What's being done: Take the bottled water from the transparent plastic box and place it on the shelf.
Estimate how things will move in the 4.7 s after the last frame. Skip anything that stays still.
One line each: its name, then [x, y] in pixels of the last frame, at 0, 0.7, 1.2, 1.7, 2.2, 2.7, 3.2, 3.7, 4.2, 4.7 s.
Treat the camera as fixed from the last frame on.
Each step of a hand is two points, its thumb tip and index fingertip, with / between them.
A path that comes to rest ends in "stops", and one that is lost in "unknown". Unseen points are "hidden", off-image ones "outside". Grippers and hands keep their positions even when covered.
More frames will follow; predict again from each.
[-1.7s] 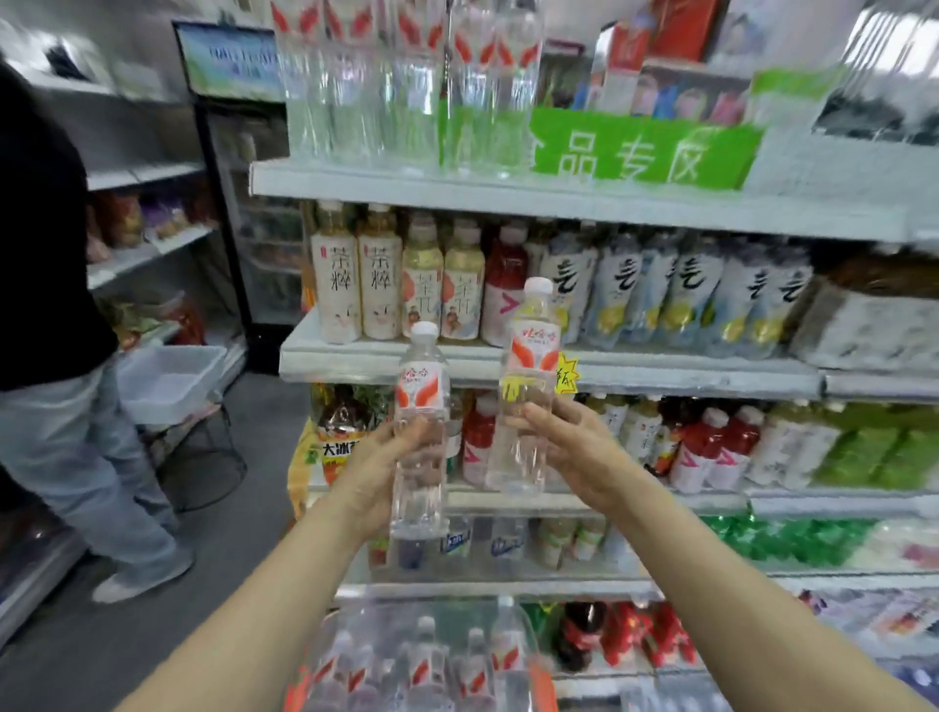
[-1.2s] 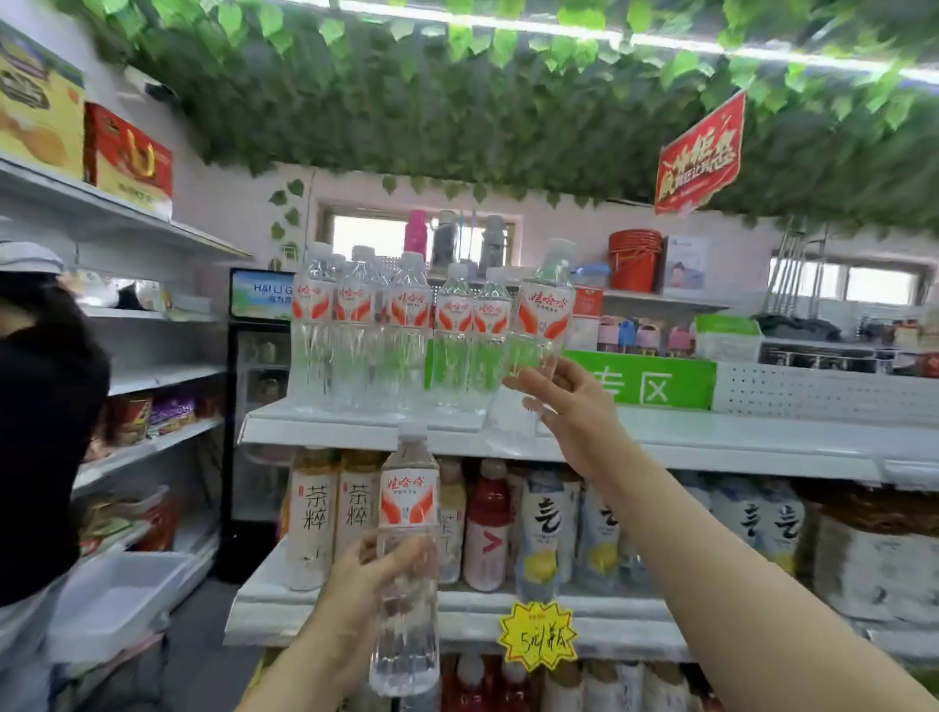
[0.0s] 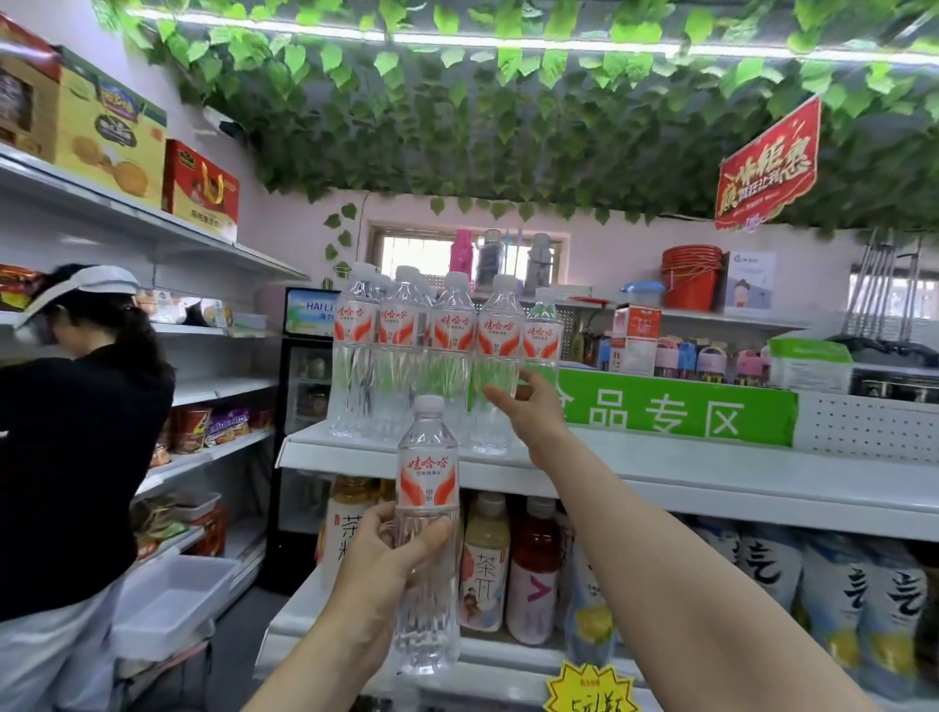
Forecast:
clear water bottle with red label: [427, 536] [471, 477] [572, 376] [553, 371] [546, 368] [551, 361] stops
left hand: [456, 531]/[424, 503] [502, 472]/[464, 457] [576, 379]/[536, 373] [522, 411]/[482, 397] [517, 415]/[479, 399] [513, 497]/[474, 464] outside outside outside outside
right hand: [485, 384]/[516, 367] [499, 482]/[482, 475] [557, 418]/[568, 405] [542, 407]/[552, 394] [537, 407]/[543, 399] [539, 493]/[575, 451] outside outside outside outside

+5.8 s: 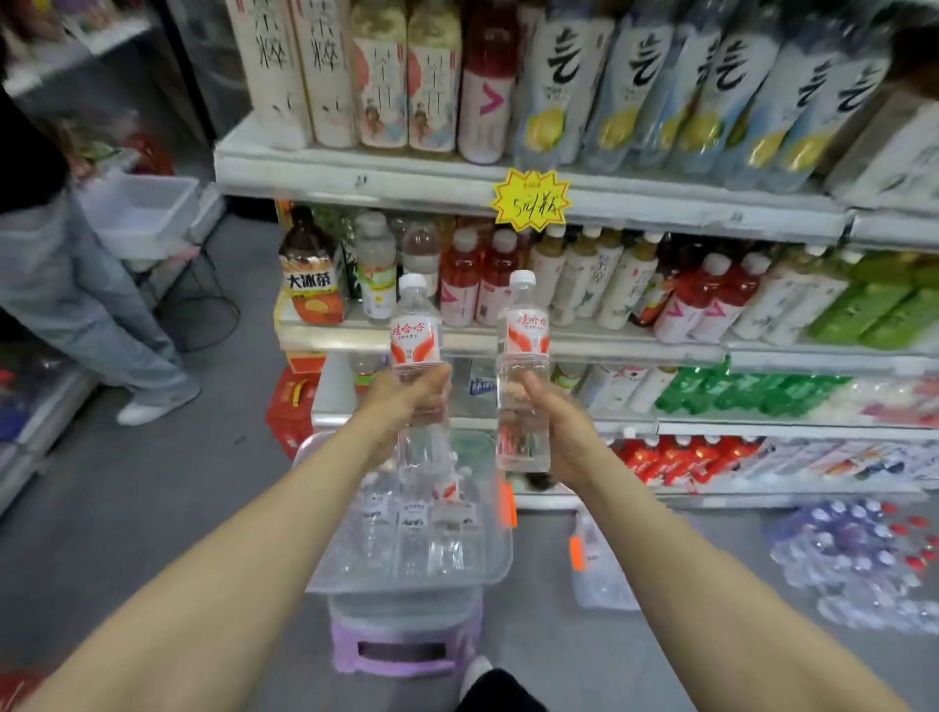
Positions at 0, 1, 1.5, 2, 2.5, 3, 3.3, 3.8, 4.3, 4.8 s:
clear water bottle with red label: [522, 373] outside outside outside outside stops
clear water bottle with red label: [420, 374] outside outside outside outside outside outside outside outside outside
left hand: [453, 369]/[444, 373] outside outside outside outside outside outside outside outside outside
right hand: [515, 379]/[504, 385] outside outside outside outside outside outside outside outside outside

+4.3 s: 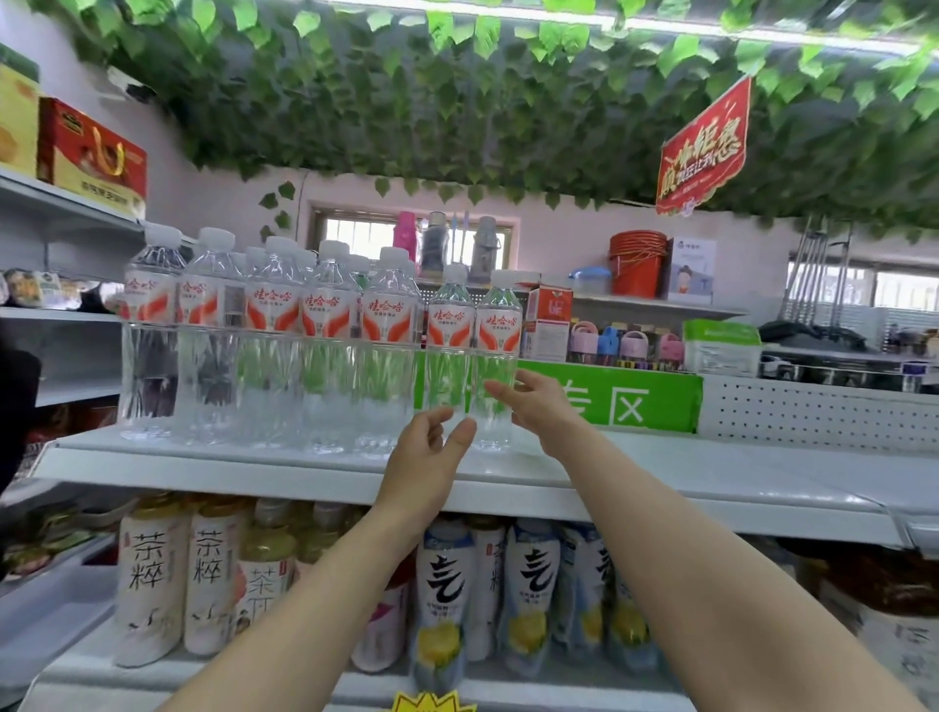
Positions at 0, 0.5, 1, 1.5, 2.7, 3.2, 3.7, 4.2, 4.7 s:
clear water bottle with red label: hidden hidden hidden outside outside outside outside outside [490, 443]
clear water bottle with red label: hidden hidden hidden hidden outside outside outside outside [240, 590]
left hand: [469, 416]/[453, 405] [388, 443]/[362, 430] [239, 711]/[223, 625] outside outside outside outside outside [282, 587]/[286, 571]
right hand: [476, 381]/[507, 372] [456, 418]/[504, 377] outside/[374, 601] outside outside outside outside outside [474, 434]/[497, 417]

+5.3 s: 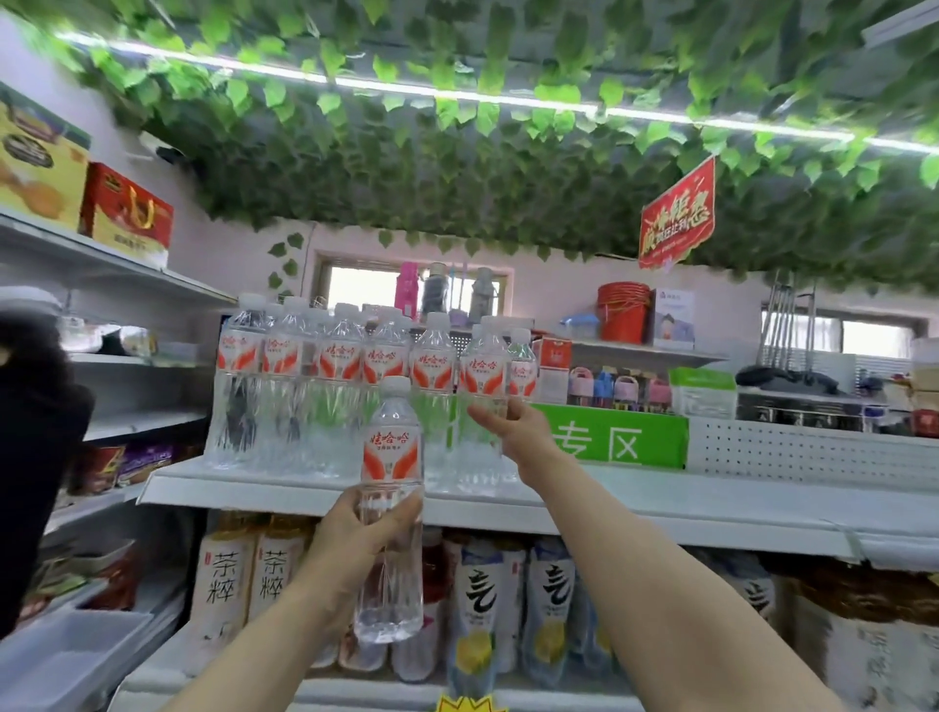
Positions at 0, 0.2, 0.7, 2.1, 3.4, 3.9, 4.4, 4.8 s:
clear water bottle with red label: [390, 511] [391, 507] [401, 490] [485, 453] [521, 405] stops
left hand: [422, 500]/[405, 487] [422, 496]/[406, 485] [434, 483]/[413, 470] [527, 458]/[486, 443] [505, 444]/[472, 422] [496, 456]/[462, 439] [386, 615]/[359, 563] outside
right hand: [464, 407]/[483, 398] [456, 407]/[488, 395] [455, 442]/[486, 453] [476, 498]/[492, 467] [510, 439]/[524, 420] [511, 448]/[543, 430] [443, 612]/[475, 539] outside

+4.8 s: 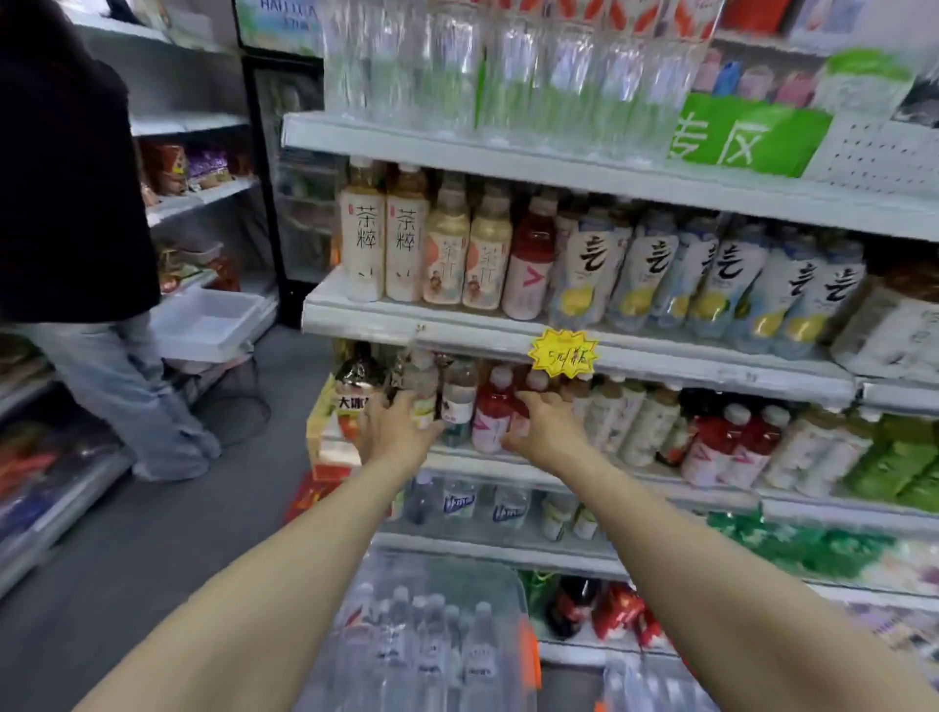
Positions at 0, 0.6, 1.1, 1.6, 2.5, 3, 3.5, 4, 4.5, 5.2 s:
clear water bottle with red label: hidden [356, 635] [351, 632] [328, 631] [429, 626] [439, 617] [474, 558] [589, 417] [786, 42] [660, 21]
clear water bottle with red label: hidden [328, 648] [328, 648] [331, 649] [336, 651] [341, 657] [391, 538] [462, 374] [521, 207] [555, 152]
left hand: [440, 423]/[415, 397] [322, 609]/[303, 626] [299, 638]/[302, 645] [294, 633]/[294, 631] [366, 649]/[319, 681] [361, 626]/[354, 662] [407, 565]/[414, 549] [464, 349]/[491, 373] [544, 181]/[537, 195] [599, 104]/[564, 130]
right hand: [501, 438]/[523, 402] [394, 593]/[413, 619] [333, 646]/[358, 655] [308, 633]/[328, 646] [434, 655]/[417, 659] [444, 641]/[426, 644] [480, 592]/[459, 583] [576, 414]/[554, 421] [739, 100]/[730, 88] [622, 52]/[650, 56]

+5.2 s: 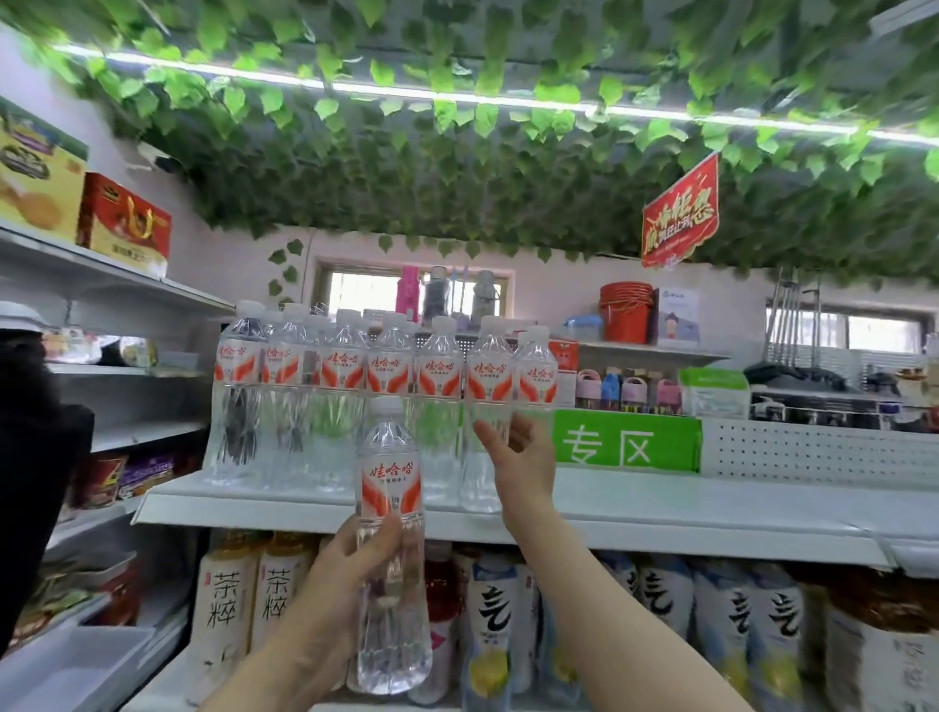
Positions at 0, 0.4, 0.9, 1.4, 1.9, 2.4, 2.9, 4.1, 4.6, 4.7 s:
clear water bottle with red label: [392, 546] [407, 551] [407, 549] [390, 561] [475, 508] [558, 440] [544, 418] [534, 414] stops
left hand: [415, 514]/[414, 508] [418, 529]/[426, 522] [417, 528]/[426, 520] [403, 544]/[410, 532] [489, 491]/[489, 493] [519, 428]/[489, 425] [509, 452]/[474, 428] [516, 453]/[479, 428] [518, 462]/[479, 434] [516, 468]/[479, 442]
right hand: [474, 422]/[506, 417] [478, 463]/[510, 441] [474, 461]/[499, 459] [475, 461]/[506, 458] [481, 540]/[477, 525] [553, 469]/[557, 455] [540, 451]/[540, 439] [529, 444]/[528, 436] [534, 452]/[535, 445] [534, 457]/[552, 443]

